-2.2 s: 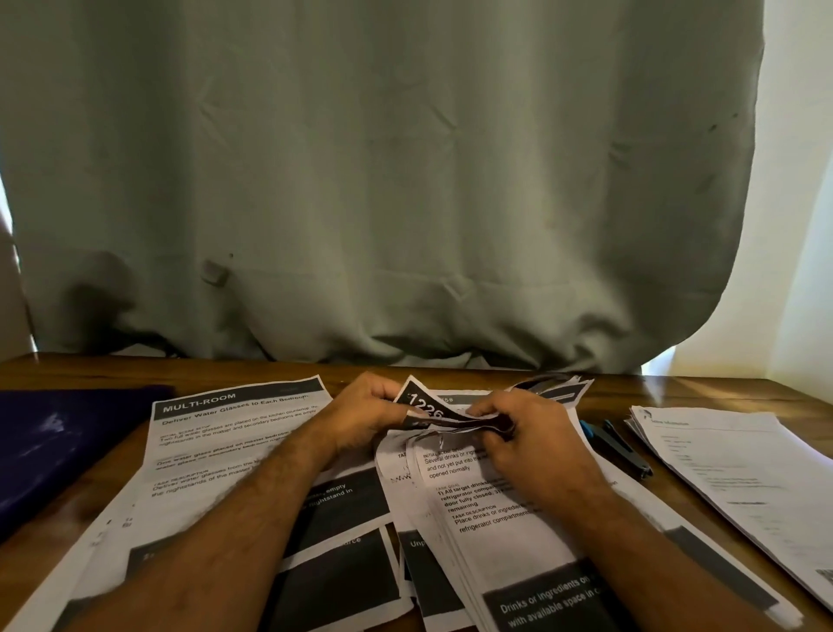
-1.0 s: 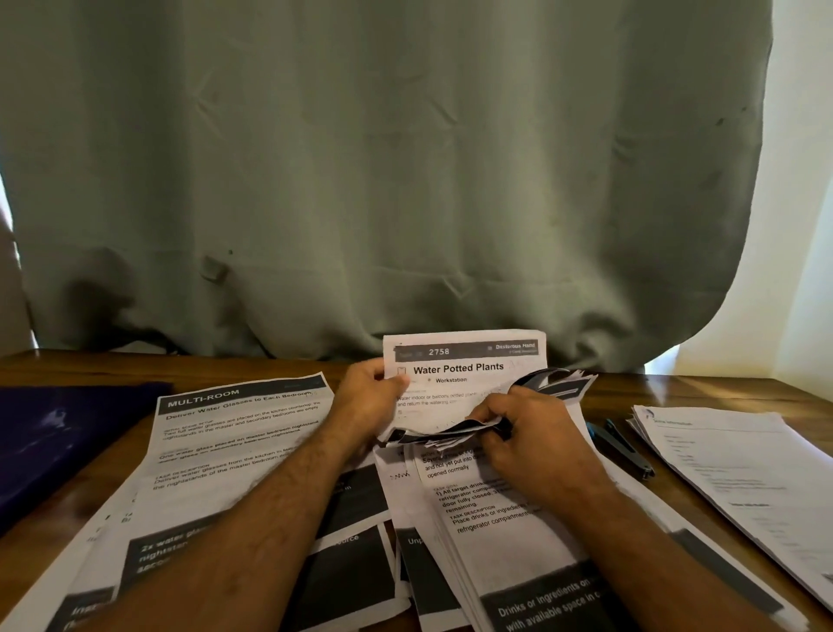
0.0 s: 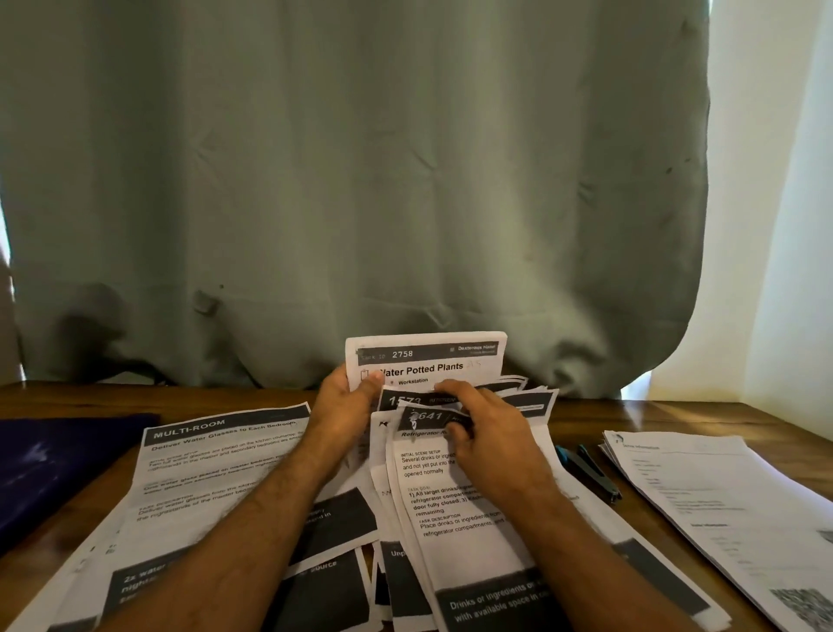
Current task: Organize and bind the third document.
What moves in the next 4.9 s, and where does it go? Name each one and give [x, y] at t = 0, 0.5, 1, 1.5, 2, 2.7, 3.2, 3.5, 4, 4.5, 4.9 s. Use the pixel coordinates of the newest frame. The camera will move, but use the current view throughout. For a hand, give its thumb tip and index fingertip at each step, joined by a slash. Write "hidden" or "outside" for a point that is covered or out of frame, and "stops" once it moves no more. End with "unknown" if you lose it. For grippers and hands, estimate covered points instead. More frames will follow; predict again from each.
Refrigerator Restocking paper stack: [471, 528] [461, 508] [509, 470] [429, 467] [390, 513] [384, 500] [391, 487] [403, 465] [386, 391] [370, 357] [375, 360]
Water Potted Plants sheet: [427, 367] [421, 293] [415, 264] [307, 332] hidden hidden hidden hidden hidden hidden hidden
left hand: [374, 371]/[382, 364] [354, 215]/[351, 211] [326, 158]/[324, 152] [334, 354]/[354, 360] [298, 377]/[351, 408] [315, 398]/[324, 395] [310, 394]/[321, 402] [343, 417]/[359, 412] [340, 369]/[330, 345] [323, 342]/[321, 332] [332, 366]/[328, 363]
right hand: [446, 419]/[436, 378] [450, 427]/[441, 380] [508, 311]/[493, 293] [390, 318]/[382, 310] [359, 395]/[359, 383] [394, 386]/[419, 316] [426, 440]/[424, 416] [443, 411]/[441, 392] [421, 393]/[423, 357] [406, 377]/[412, 360] [412, 386]/[417, 367]

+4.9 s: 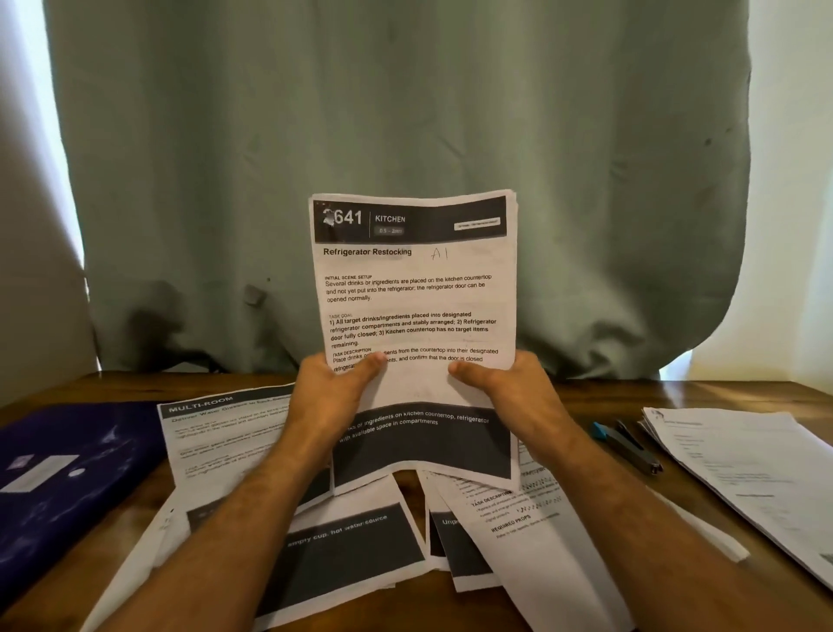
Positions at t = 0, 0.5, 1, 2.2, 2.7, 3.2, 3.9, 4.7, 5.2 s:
Refrigerator Restocking paper stack: [416, 339] [422, 339] [464, 430] [468, 496] [470, 497] [471, 499] [474, 500] [489, 510] [493, 509]
left hand: [378, 345]/[374, 342] [383, 361]/[385, 353] [422, 433]/[429, 422] [400, 390]/[406, 401] [388, 375]/[398, 386] [387, 376]/[396, 385] [384, 375]/[394, 386] [520, 377]/[524, 369] [514, 382]/[525, 369]
right hand: [452, 362]/[456, 345] [453, 379]/[465, 360] [516, 374]/[510, 380] [542, 383]/[537, 381] [538, 380]/[528, 390] [527, 388]/[520, 398] [531, 389]/[523, 407] [516, 396]/[505, 408] [523, 399]/[509, 398]

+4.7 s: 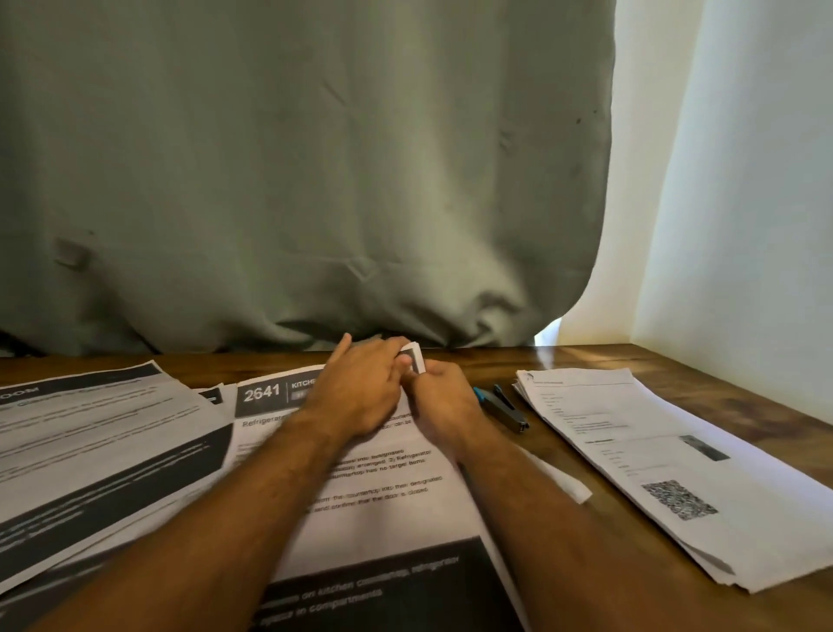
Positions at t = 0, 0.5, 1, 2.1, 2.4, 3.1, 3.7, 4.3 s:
blue and metal stapler: [501, 409] [501, 409] [501, 409] [501, 409] [501, 409] [488, 403] stops
left hand: [406, 348]/[412, 340] [401, 354]/[414, 340] [398, 364]/[417, 353] [398, 362]/[424, 349] [411, 356]/[425, 357] [413, 357]/[422, 364] [420, 372]/[428, 377] [420, 374]/[425, 370]
right hand: [402, 368]/[390, 382] [410, 371]/[396, 371] [412, 374]/[396, 369] [425, 359]/[411, 359] [425, 359]/[407, 359] [428, 353]/[422, 355] [482, 399]/[481, 389] [477, 399]/[498, 383]

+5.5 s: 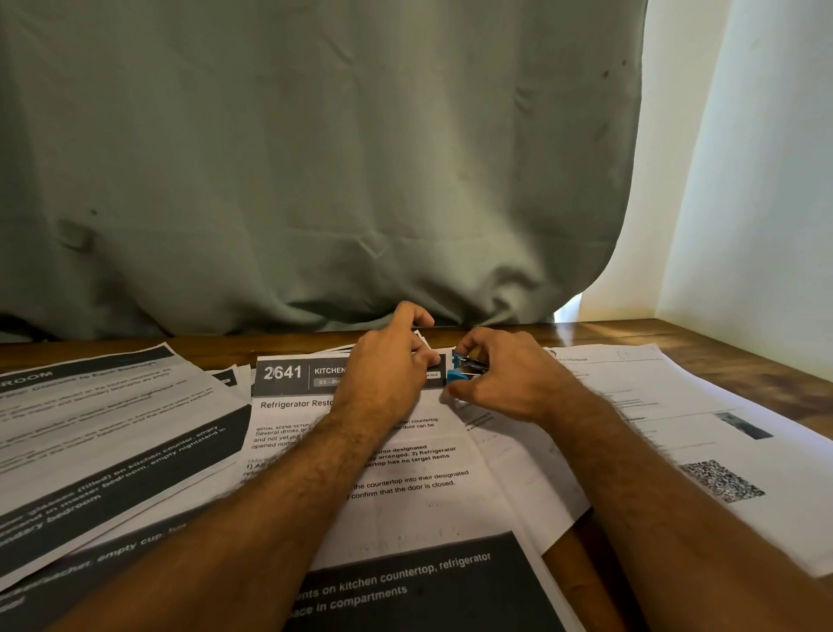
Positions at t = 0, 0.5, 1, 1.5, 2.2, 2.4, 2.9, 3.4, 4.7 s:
Refrigerator Restocking paper stack: [397, 480] [400, 477] [399, 478] [400, 479] [396, 478] [397, 475] [391, 476] [391, 475] [423, 394]
blue and metal stapler: [466, 369] [455, 371] [451, 367] [442, 364] [440, 363] [469, 355] [493, 367] [494, 377] hidden
left hand: [432, 348]/[432, 323] [440, 353]/[442, 340] [440, 353]/[440, 340] [422, 359]/[438, 338] [427, 365]/[438, 339] [431, 354]/[441, 330] [453, 347]/[448, 344] [432, 343]/[437, 337] [363, 341]/[376, 345]
right hand: [441, 395]/[456, 360] [434, 398]/[448, 362] [432, 390]/[442, 359] [432, 370]/[427, 341] [434, 372]/[430, 349] [457, 374]/[458, 342] [491, 381]/[505, 359] [493, 369]/[505, 368] [492, 329]/[487, 335]

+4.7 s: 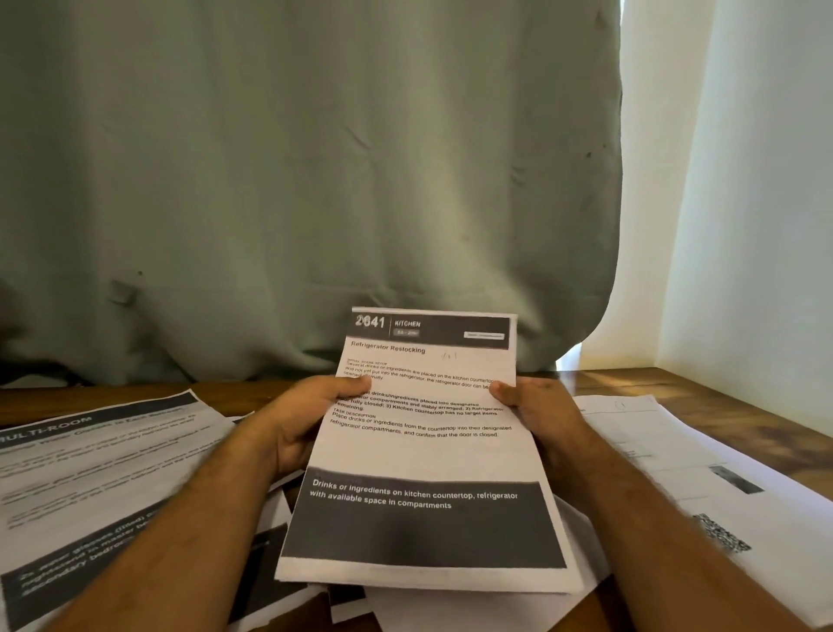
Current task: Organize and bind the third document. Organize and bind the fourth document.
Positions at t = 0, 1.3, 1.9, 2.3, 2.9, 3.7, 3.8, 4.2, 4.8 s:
Refrigerator Restocking paper stack: [427, 443] [741, 486] [734, 495] [740, 497] [596, 456] stops
stack of task sheets with scribbled top page: [482, 609] [482, 609] [482, 609] [482, 609] [482, 609] [420, 512] [417, 514] [401, 533] [397, 523]
left hand: [372, 392]/[384, 395] [653, 449]/[609, 410] [638, 456]/[624, 432] [604, 405]/[562, 380] [400, 428]/[375, 393] [379, 453]/[342, 418] [376, 452]/[346, 428] [339, 450]/[337, 398] [338, 450]/[354, 417]
right hand: [491, 382]/[486, 386] [731, 449]/[727, 409] [731, 462]/[718, 420] [651, 425]/[629, 398] [416, 402]/[396, 384] [375, 449]/[368, 426] [375, 450]/[370, 433] [341, 488]/[347, 468] [360, 459]/[354, 417]

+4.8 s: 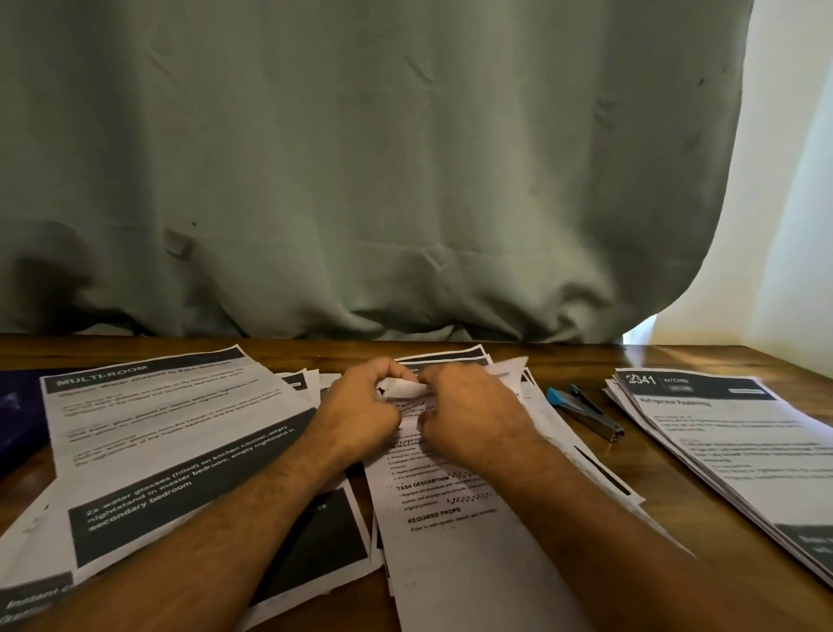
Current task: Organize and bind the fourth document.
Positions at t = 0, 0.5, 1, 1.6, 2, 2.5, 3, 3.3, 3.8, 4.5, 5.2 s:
stack of task sheets with scribbled top page: [456, 495] [459, 508] [461, 494] [473, 485] [479, 486] [474, 486] [482, 471] [487, 476] [500, 497] [497, 495] [478, 471]
left hand: [394, 415]/[412, 382] [409, 396]/[384, 377] [390, 365]/[373, 341] [389, 384]/[402, 370] [389, 353]/[389, 338] [367, 344]/[366, 331] [412, 338]/[431, 342] [395, 343]/[401, 342] [420, 398]/[389, 345] [408, 355]/[395, 345] [392, 368]/[407, 360]
right hand: [417, 426]/[410, 382] [415, 453]/[420, 419] [412, 420]/[413, 403] [430, 374]/[423, 367] [431, 401]/[411, 397] [408, 411]/[397, 382] [445, 346]/[443, 330] [455, 376]/[454, 366] [455, 432]/[447, 421] [442, 428]/[435, 423] [440, 377]/[438, 315]

